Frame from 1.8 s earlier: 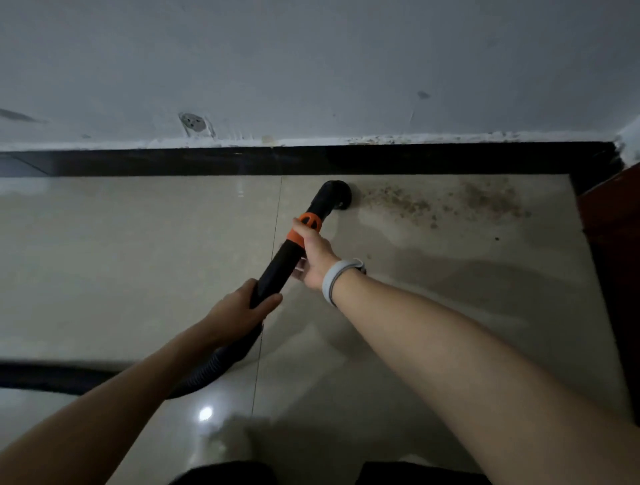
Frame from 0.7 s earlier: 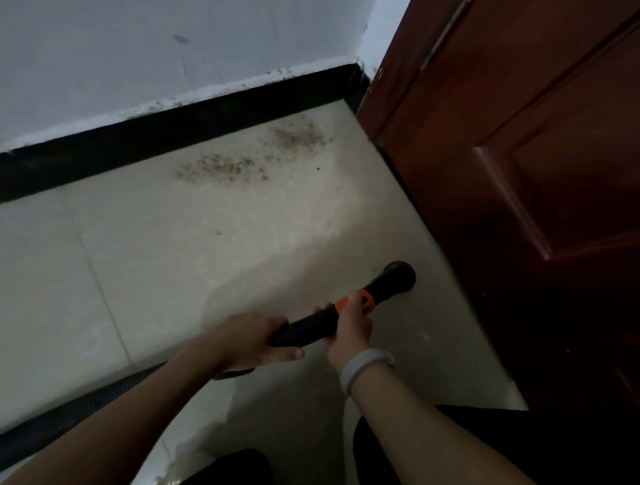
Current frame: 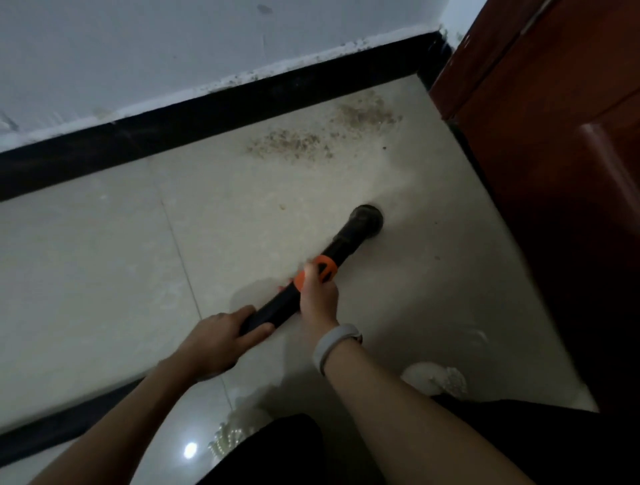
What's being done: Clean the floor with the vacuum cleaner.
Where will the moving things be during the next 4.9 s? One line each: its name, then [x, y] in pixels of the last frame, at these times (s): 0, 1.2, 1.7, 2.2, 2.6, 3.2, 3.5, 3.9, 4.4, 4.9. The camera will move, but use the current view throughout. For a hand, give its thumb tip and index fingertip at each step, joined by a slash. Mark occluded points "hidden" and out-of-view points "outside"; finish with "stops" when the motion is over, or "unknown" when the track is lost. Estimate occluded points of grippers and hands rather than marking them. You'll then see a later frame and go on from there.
black vacuum hose with orange collar and round nozzle: [283, 303] [190, 364] [185, 382] [225, 353] [183, 386] [184, 383] [177, 432] [188, 368] [125, 398] [201, 237]
left hand: [271, 323]/[258, 325] [173, 396]/[154, 412] [176, 405]/[170, 428] [216, 380]/[208, 395] [166, 416]/[167, 437] [196, 398]/[181, 408] [200, 428]/[190, 436] [199, 367]/[187, 383] [138, 393]/[119, 422] [210, 232]/[203, 262]
right hand: [301, 268]/[297, 277] [206, 323]/[201, 333] [193, 335]/[191, 345] [235, 310]/[231, 321] [209, 315]/[205, 329] [245, 293]/[217, 284] [241, 349]/[220, 328] [258, 306]/[245, 284] [212, 338]/[195, 309] [240, 215]/[246, 231]

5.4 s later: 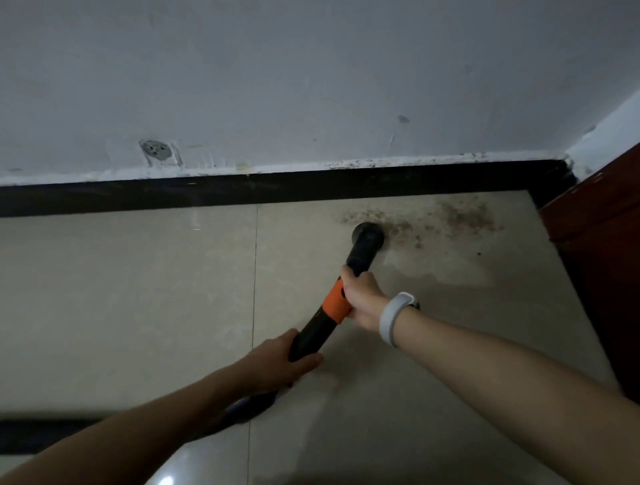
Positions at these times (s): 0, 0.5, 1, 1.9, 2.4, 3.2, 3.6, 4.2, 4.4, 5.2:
black vacuum hose with orange collar and round nozzle: [320, 328] [279, 303] [327, 294] [314, 299] [301, 316] [345, 314] [349, 295] [335, 293] [349, 290] [334, 362]
left hand: [321, 355]/[307, 347] [281, 331]/[273, 344] [333, 313]/[323, 334] [319, 317]/[305, 345] [306, 337]/[297, 371] [342, 338]/[326, 356] [351, 317]/[333, 339] [339, 313]/[325, 334] [353, 310]/[336, 329] [336, 393]/[313, 400]
right hand: [340, 266]/[346, 279] [273, 258]/[278, 268] [329, 240]/[337, 251] [319, 252]/[318, 266] [298, 266]/[301, 277] [351, 269]/[352, 285] [355, 249]/[354, 265] [333, 248]/[337, 261] [350, 246]/[351, 259] [345, 308]/[346, 327]

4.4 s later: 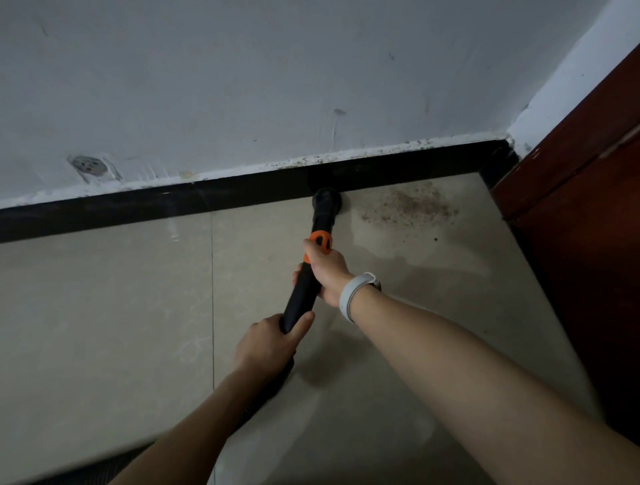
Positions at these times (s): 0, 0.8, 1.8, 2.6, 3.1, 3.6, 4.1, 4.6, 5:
black vacuum hose with orange collar and round nozzle: [305, 290] [292, 365] [369, 361] [340, 404] [374, 324] [406, 335] [362, 317] [329, 295] [362, 272]
left hand: [310, 310]/[296, 331] [294, 396]/[274, 407] [364, 391]/[335, 391] [320, 426]/[303, 409] [366, 348]/[339, 355] [402, 357]/[366, 352] [363, 340]/[336, 349] [330, 319]/[308, 334] [364, 292]/[338, 303]
right hand: [302, 245]/[305, 259] [300, 309]/[302, 328] [390, 317]/[386, 336] [375, 367]/[358, 380] [396, 283]/[392, 300] [436, 287]/[428, 308] [382, 265]/[379, 285] [332, 242]/[331, 259] [375, 224]/[370, 242]

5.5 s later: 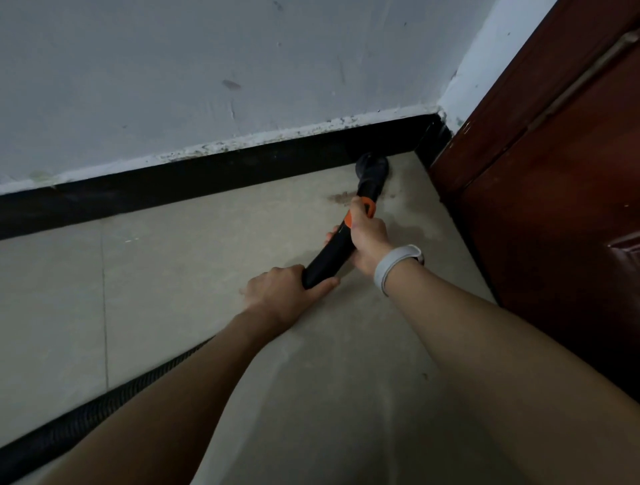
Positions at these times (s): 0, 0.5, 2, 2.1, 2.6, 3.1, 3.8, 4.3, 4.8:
black vacuum hose with orange collar and round nozzle: [335, 252] [371, 267] [164, 367] [163, 388] [146, 378] [109, 357] [186, 375] [257, 311] [324, 284]
left hand: [336, 277]/[305, 285] [369, 294]/[337, 298] [173, 398]/[152, 416] [167, 423]/[145, 436] [156, 411]/[143, 432] [116, 385]/[107, 415] [186, 406]/[172, 441] [258, 347]/[238, 372] [328, 314]/[304, 331]
right hand: [349, 200]/[343, 221] [387, 216]/[378, 238] [161, 292]/[167, 316] [166, 311]/[169, 337] [128, 306]/[145, 323] [70, 285]/[107, 305] [191, 286]/[206, 314] [251, 245]/[258, 264] [331, 225]/[331, 244]

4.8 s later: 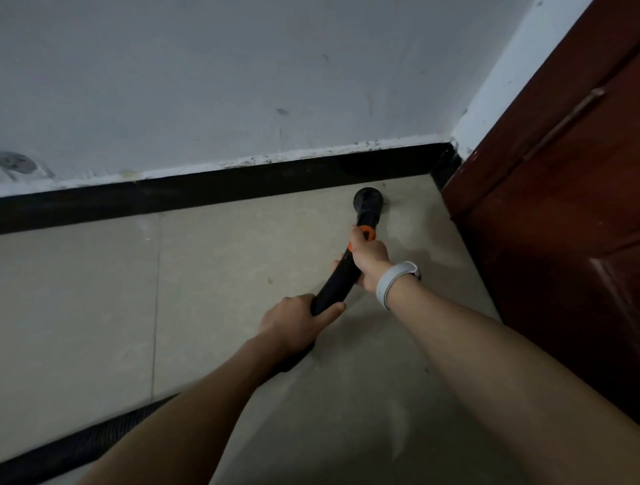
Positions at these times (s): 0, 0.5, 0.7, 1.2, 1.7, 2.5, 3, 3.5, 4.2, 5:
black vacuum hose with orange collar and round nozzle: [342, 278] [386, 313] [392, 287] [378, 241] [332, 279] [376, 246] [359, 298] [358, 344] [298, 274] [300, 274]
left hand: [344, 301]/[322, 316] [381, 338]/[354, 338] [386, 309]/[360, 309] [372, 258]/[345, 255] [328, 308]/[306, 309] [376, 259]/[358, 263] [353, 312]/[338, 304] [352, 380]/[331, 350] [284, 297]/[269, 298] [290, 298]/[274, 291]
right hand: [351, 229]/[350, 246] [404, 265]/[399, 285] [414, 243]/[407, 261] [400, 202]/[389, 220] [343, 228]/[341, 248] [410, 199]/[406, 221] [388, 246]/[382, 273] [392, 301]/[382, 318] [317, 216]/[318, 247] [320, 223]/[310, 246]

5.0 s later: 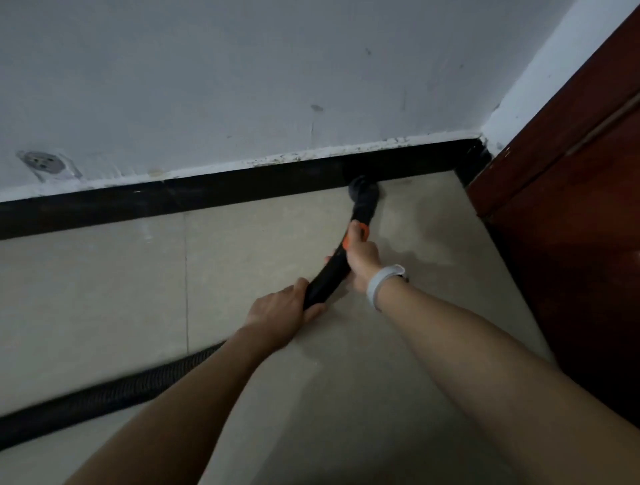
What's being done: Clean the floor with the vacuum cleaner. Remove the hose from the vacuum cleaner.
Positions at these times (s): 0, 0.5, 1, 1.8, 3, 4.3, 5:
black vacuum hose with orange collar and round nozzle: [333, 274] [343, 260] [101, 345] outside hidden hidden hidden
left hand: [327, 298]/[308, 291] [327, 278]/[308, 271] [85, 373]/[68, 379] unknown
right hand: [351, 221]/[339, 245] [361, 212]/[349, 235] [95, 263]/[124, 300] outside unknown

